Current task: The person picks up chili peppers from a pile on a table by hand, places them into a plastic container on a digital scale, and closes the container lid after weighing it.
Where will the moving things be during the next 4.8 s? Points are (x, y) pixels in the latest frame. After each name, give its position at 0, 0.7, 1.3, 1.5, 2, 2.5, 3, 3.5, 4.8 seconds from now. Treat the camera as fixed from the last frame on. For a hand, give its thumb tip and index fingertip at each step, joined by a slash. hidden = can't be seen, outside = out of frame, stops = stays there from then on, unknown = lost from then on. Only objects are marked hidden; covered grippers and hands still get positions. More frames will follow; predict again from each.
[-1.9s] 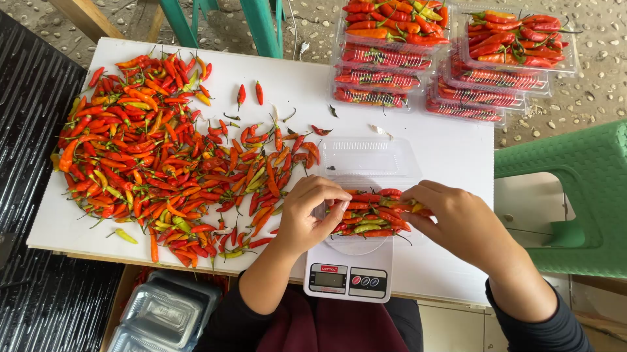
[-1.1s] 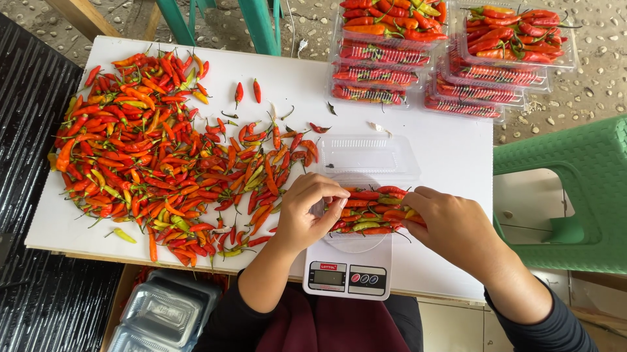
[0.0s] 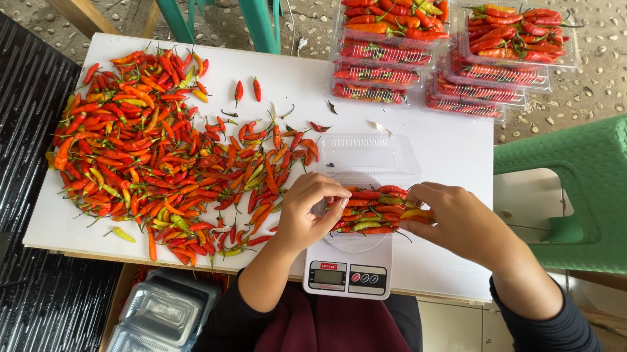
small handful of yellow and orange chilies: (417, 214) (414, 213) (410, 202) (411, 205) (419, 209) (403, 219) (420, 208) (406, 215) (378, 223)
right hand: (401, 223)/(414, 210) (402, 222)/(403, 212) (415, 206)/(399, 201) (411, 209)/(397, 206) (401, 229)/(409, 211) (396, 230)/(395, 220) (413, 222)/(407, 213) (396, 228)/(394, 218) (369, 233)/(366, 218)

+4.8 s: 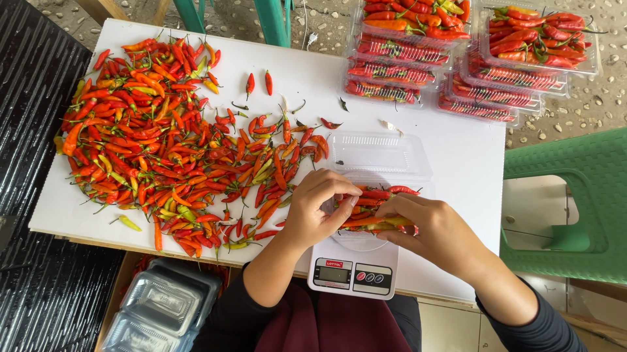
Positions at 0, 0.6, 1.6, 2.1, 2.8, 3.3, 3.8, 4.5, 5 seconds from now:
small handful of yellow and orange chilies: (390, 223) (388, 218) (367, 230) (374, 233) (376, 215) (359, 222) stops
left hand: (356, 195)/(360, 194) (358, 197)/(362, 194) (347, 194)/(355, 188) (345, 193)/(351, 192) (349, 194)/(355, 190) (348, 194)/(355, 190) (336, 187)/(344, 184) (271, 163)/(276, 154) (253, 175)/(253, 168)
right hand: (381, 233)/(378, 217) (371, 226)/(370, 216) (353, 232)/(358, 225) (366, 233)/(369, 233) (375, 217)/(368, 207) (358, 222)/(358, 219) (351, 225)/(347, 220) (228, 157)/(220, 146) (125, 126)/(83, 94)

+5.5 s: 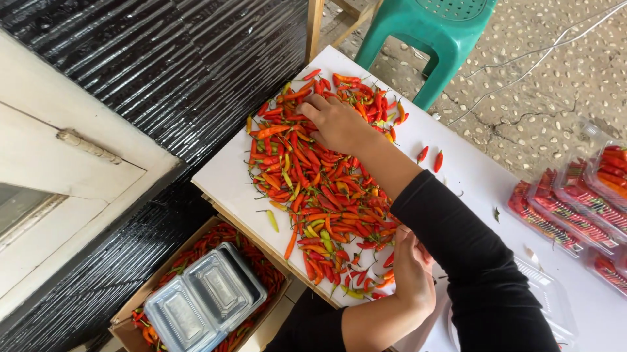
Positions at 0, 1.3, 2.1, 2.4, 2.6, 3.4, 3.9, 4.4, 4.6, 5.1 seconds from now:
handful of mostly red chilies: (315, 113) (484, 228) (566, 327) (584, 340) (614, 347) outside (611, 335) (620, 351) (595, 346) (596, 345)
left hand: (415, 235)/(418, 240) (471, 253)/(458, 224) (540, 325)/(547, 313) (558, 335)/(564, 334) (557, 337)/(568, 334) (574, 336)/(599, 337) (588, 349)/outside stops
right hand: (311, 134)/(300, 111) (478, 240)/(482, 212) (559, 341)/(565, 314) outside/(578, 325) outside/(601, 331) outside/(617, 323) (591, 335)/(578, 324) outside/(585, 339) (581, 351)/(570, 339) (576, 347)/(573, 335)

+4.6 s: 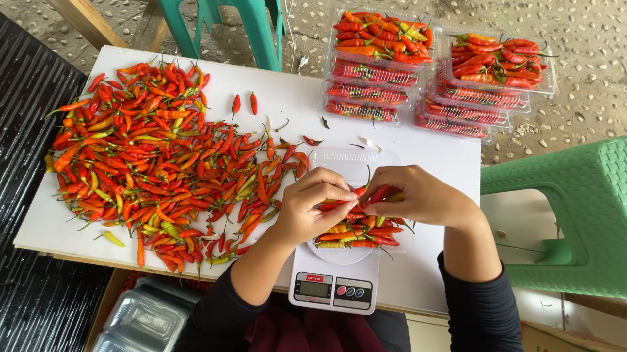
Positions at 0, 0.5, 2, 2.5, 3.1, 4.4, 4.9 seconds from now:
handful of mostly red chilies: (380, 198) (376, 197) (426, 199) (432, 200) (434, 200) (415, 191) (429, 187)
curved orange chili: hidden hidden (418, 217) (424, 220) (428, 220) (419, 214) (431, 212)
left hand: (353, 199)/(355, 199) (355, 201)/(355, 202) (375, 221)/(366, 215) (382, 218)/(381, 213) (376, 216)/(372, 213) (398, 240)/(394, 229) (386, 222)/(389, 221)
right hand: (368, 208)/(366, 203) (360, 208)/(361, 199) (411, 209)/(405, 203) (415, 210)/(409, 203) (420, 210)/(412, 205) (404, 205)/(407, 199) (419, 199)/(423, 193)

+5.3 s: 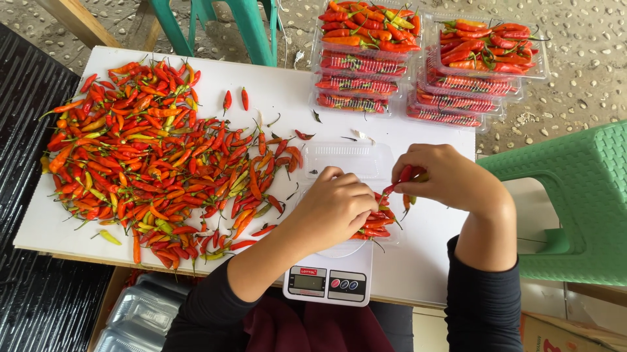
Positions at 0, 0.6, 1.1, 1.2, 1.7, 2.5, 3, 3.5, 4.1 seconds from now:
handful of mostly red chilies: (409, 176) (392, 186) (401, 186) (405, 185) (404, 177) (470, 203) (481, 210) (450, 201) (440, 198)
curved orange chili: (407, 201) (394, 211) (399, 213) (401, 214) (430, 237) (426, 237) hidden hidden hidden
yellow-green chili: hidden hidden hidden hidden (398, 203) (449, 220) (460, 227) (433, 217) (423, 215)
left hand: (367, 209)/(369, 213) (364, 229)/(357, 228) (374, 218)/(378, 197) (379, 220)/(383, 199) (374, 205)/(370, 196) (429, 259)/(430, 258) (453, 279)/(454, 278) (379, 228)/(381, 229) (371, 226)/(378, 227)
right hand: (397, 189)/(399, 184) (376, 196)/(390, 191) (387, 198)/(396, 194) (390, 196)/(399, 193) (382, 191)/(385, 187) (440, 213)/(441, 204) (449, 221)/(448, 212) (422, 214)/(422, 203) (414, 210)/(413, 200)

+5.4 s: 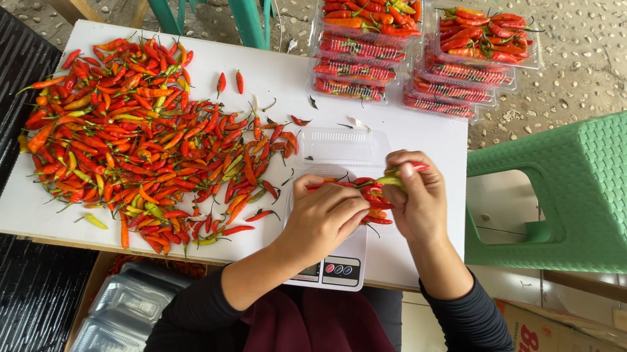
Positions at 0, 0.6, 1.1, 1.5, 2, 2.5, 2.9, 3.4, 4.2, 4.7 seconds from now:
handful of mostly red chilies: (407, 172) (418, 168) (381, 182) (371, 180) (383, 174) (391, 173) (396, 173) (402, 173) (389, 179) (363, 184)
yellow-green chili: (390, 181) (402, 179) (367, 204) (353, 198) (341, 191) (345, 201) (342, 201) (353, 202) (354, 198) (346, 195)
left hand: (366, 208)/(368, 206) (364, 212)/(364, 211) (356, 209)/(354, 187) (350, 202)/(345, 192) (330, 194)/(336, 187) (337, 202)/(353, 195) (341, 203)/(350, 196) (342, 204)/(343, 200) (345, 209)/(345, 201) (344, 199)/(345, 186)
right hand: (403, 166)/(393, 164) (414, 164)/(406, 163) (369, 189)/(368, 181) (360, 186)/(358, 180) (372, 174)/(373, 169) (381, 174)/(381, 169) (385, 174)/(385, 169) (389, 175)/(390, 170) (377, 184)/(372, 174) (356, 185)/(345, 182)

